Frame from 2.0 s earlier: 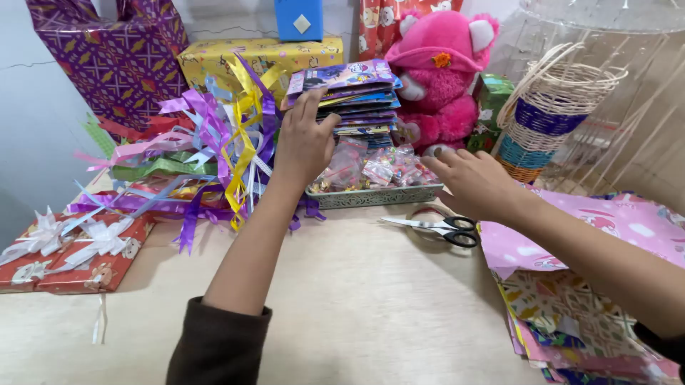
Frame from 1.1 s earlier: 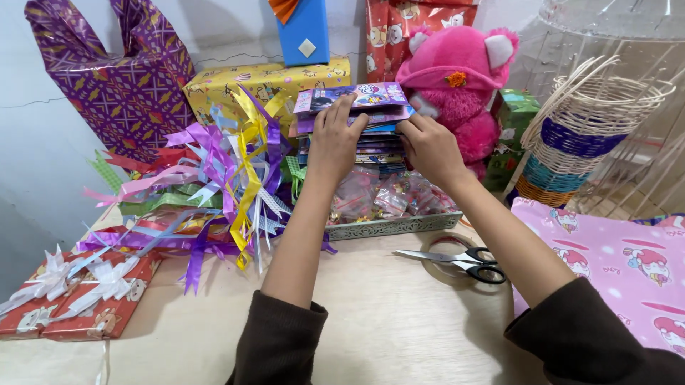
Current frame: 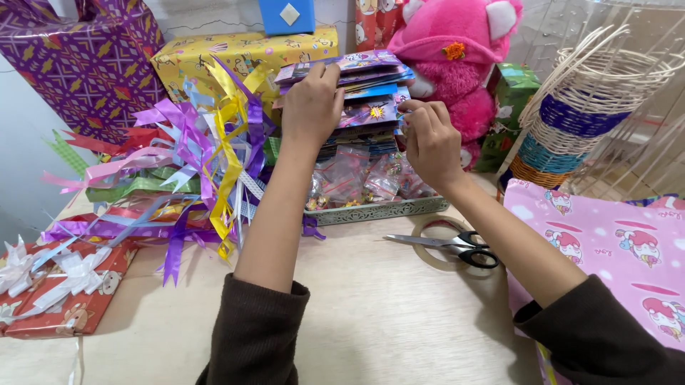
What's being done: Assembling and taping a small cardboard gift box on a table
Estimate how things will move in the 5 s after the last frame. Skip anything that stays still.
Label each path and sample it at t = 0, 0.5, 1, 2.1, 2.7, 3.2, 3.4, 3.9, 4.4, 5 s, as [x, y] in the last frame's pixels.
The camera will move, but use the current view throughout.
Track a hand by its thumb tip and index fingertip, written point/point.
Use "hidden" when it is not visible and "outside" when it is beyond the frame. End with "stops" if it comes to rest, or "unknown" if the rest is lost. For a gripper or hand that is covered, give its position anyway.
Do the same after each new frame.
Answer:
flat blue cartoon-printed cardboard box: [369, 111] [438, 134] [457, 130] outside [383, 354] [383, 350] [385, 350] [384, 348] [383, 349] [391, 357]
left hand: [341, 88]/[335, 78] [343, 108]/[336, 118] [325, 131]/[353, 117] [394, 324]/[390, 261] [415, 377]/[425, 328] [420, 377]/[419, 309] [421, 376]/[419, 310] [422, 376]/[418, 308] [421, 377]/[419, 310] [438, 381]/[414, 313]
right hand: [416, 118]/[408, 121] [548, 97]/[540, 93] [545, 144]/[547, 139] [439, 340]/[419, 311] [458, 344]/[452, 344] [438, 341]/[439, 333] [438, 337]/[439, 334] [437, 336]/[436, 327] [434, 337]/[437, 334] [440, 327]/[446, 330]

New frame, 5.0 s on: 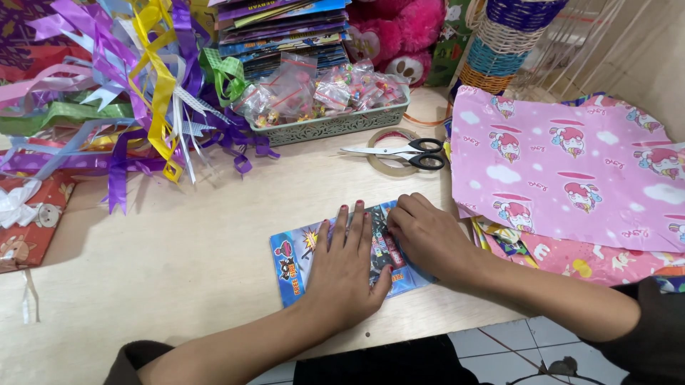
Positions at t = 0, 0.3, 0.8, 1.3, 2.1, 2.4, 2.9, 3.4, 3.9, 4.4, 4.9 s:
left hand: [391, 268]/[369, 214] [391, 268]/[368, 214] [390, 266]/[368, 213] [389, 266]/[367, 214] [389, 267]/[367, 214] [389, 267]/[367, 214] [387, 265]/[365, 213] [380, 257]/[361, 208] [381, 261]/[363, 209] stops
right hand: [393, 225]/[398, 227] [391, 227]/[394, 229] [394, 231]/[390, 230] [389, 232]/[393, 233] [391, 230]/[392, 231] [395, 229]/[395, 229] [390, 259]/[397, 260] [380, 229]/[384, 223] [385, 228]/[387, 228] [389, 236]/[391, 236] [389, 241]/[391, 244]

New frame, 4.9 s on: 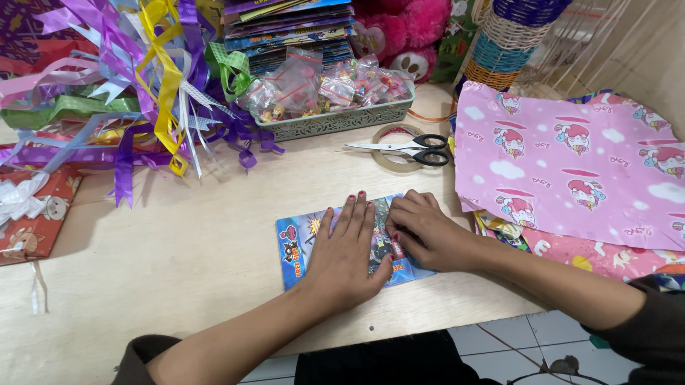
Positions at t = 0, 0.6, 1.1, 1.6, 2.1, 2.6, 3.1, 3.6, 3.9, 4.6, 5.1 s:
flat blue cartoon-printed cardboard box: [354, 243] [346, 232] [354, 258] [353, 256] [361, 229] [347, 240] [330, 246] stops
small crumpled wad of clear tape: hidden hidden hidden hidden hidden hidden hidden [386, 202] [368, 205] [364, 209] [352, 208]
black-handled scissors: [408, 149] [408, 149] [408, 149] [408, 149] [406, 143] [402, 137] stops
pink cartoon wrapping paper sheet: [575, 168] [575, 168] [575, 168] [575, 168] [575, 168] [585, 154] [582, 158] [557, 160] stops
left hand: [390, 258]/[373, 206] [383, 248]/[367, 197] [364, 277]/[398, 278] [408, 288]/[395, 234] [371, 287]/[388, 246] [389, 265]/[351, 265] [336, 197]/[321, 207] [381, 230]/[389, 199] [362, 212]/[371, 195] [363, 218]/[364, 201] [353, 212]/[357, 200]
right hand: [394, 235]/[397, 238] [404, 232]/[408, 238] [441, 175]/[449, 179] [438, 169]/[456, 177] [448, 175]/[442, 176] [443, 161]/[437, 158] [444, 166]/[442, 161] [389, 208]/[392, 207] [371, 208]/[375, 210] [365, 224]/[370, 221] [374, 201]/[385, 202]

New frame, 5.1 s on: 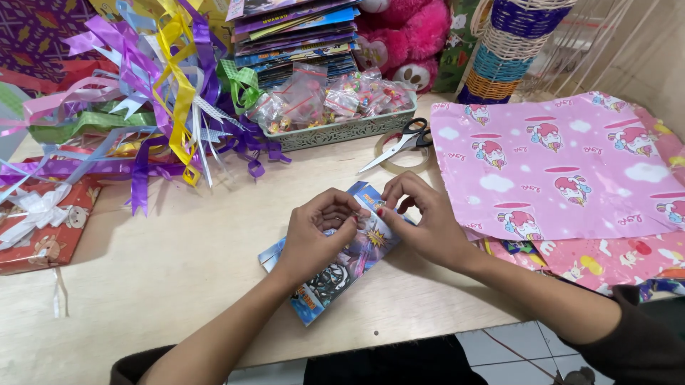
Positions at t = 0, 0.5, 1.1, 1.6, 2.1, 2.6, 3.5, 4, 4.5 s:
small crumpled wad of clear tape: [356, 217] hidden hidden hidden [324, 174] stops
left hand: [358, 221]/[362, 209] [326, 197]/[329, 185] [320, 182]/[313, 195] [335, 188]/[334, 159] [382, 275]/[376, 221] [386, 277]/[382, 221] [396, 294]/[385, 215] [394, 295]/[383, 215] [394, 299]/[383, 216]
right hand: [378, 210]/[389, 210] [398, 223]/[394, 203] [397, 246]/[383, 210] [396, 255]/[379, 219] [395, 269]/[390, 247] [399, 252]/[400, 253] [395, 264]/[389, 259] [391, 261]/[386, 264] [391, 264]/[385, 265]

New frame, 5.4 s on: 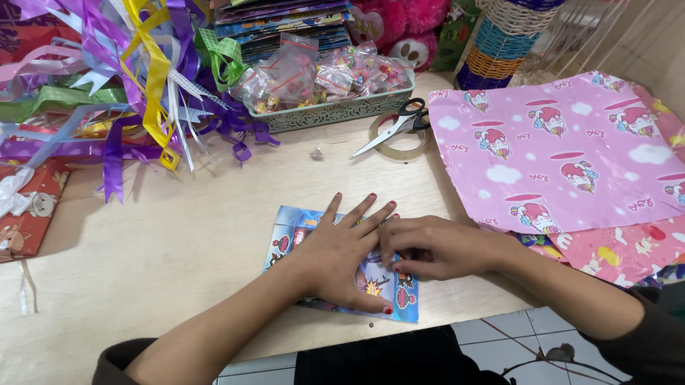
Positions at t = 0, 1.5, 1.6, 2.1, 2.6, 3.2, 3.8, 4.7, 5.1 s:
small crumpled wad of clear tape: [316, 154] [316, 154] [316, 154] [316, 154] [316, 154] [320, 151] [356, 191] stops
left hand: [394, 310]/[396, 224] [394, 312]/[396, 220] [395, 314]/[396, 223] [393, 310]/[396, 213] [392, 303]/[387, 207] [391, 302]/[387, 208] [371, 321]/[403, 252] [378, 315]/[401, 242] [377, 316]/[392, 224]
right hand: [391, 267]/[391, 265] [383, 261]/[383, 260] [381, 261]/[384, 259] [407, 225]/[408, 232] [322, 148]/[324, 152] [320, 152]/[322, 153] [368, 195]/[365, 187] [405, 282]/[396, 290] [405, 283]/[400, 292]

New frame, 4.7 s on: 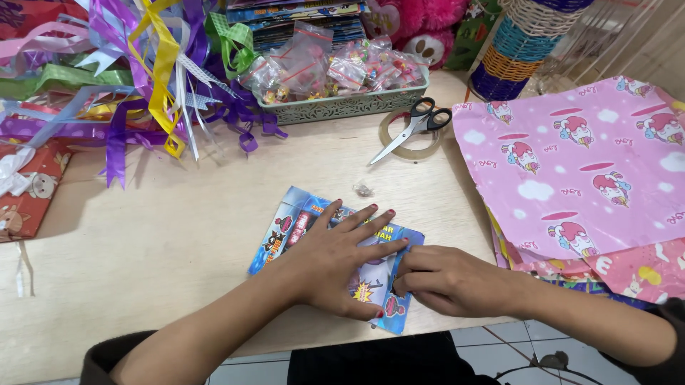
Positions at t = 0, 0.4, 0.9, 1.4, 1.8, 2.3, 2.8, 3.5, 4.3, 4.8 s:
left hand: [380, 318]/[407, 244] [378, 318]/[398, 225] [378, 318]/[397, 226] [378, 318]/[398, 227] [379, 319]/[398, 226] [378, 318]/[397, 226] [379, 318]/[398, 226] [376, 321]/[399, 227] [380, 292]/[396, 211] [392, 308]/[411, 269]
right hand: [410, 286]/[400, 293] [409, 287]/[404, 296] [410, 286]/[401, 292] [411, 286]/[404, 294] [413, 292]/[398, 293] [414, 284]/[399, 291] [411, 288]/[400, 294] [419, 279]/[422, 288] [493, 259]/[486, 266] [395, 196]/[398, 203]

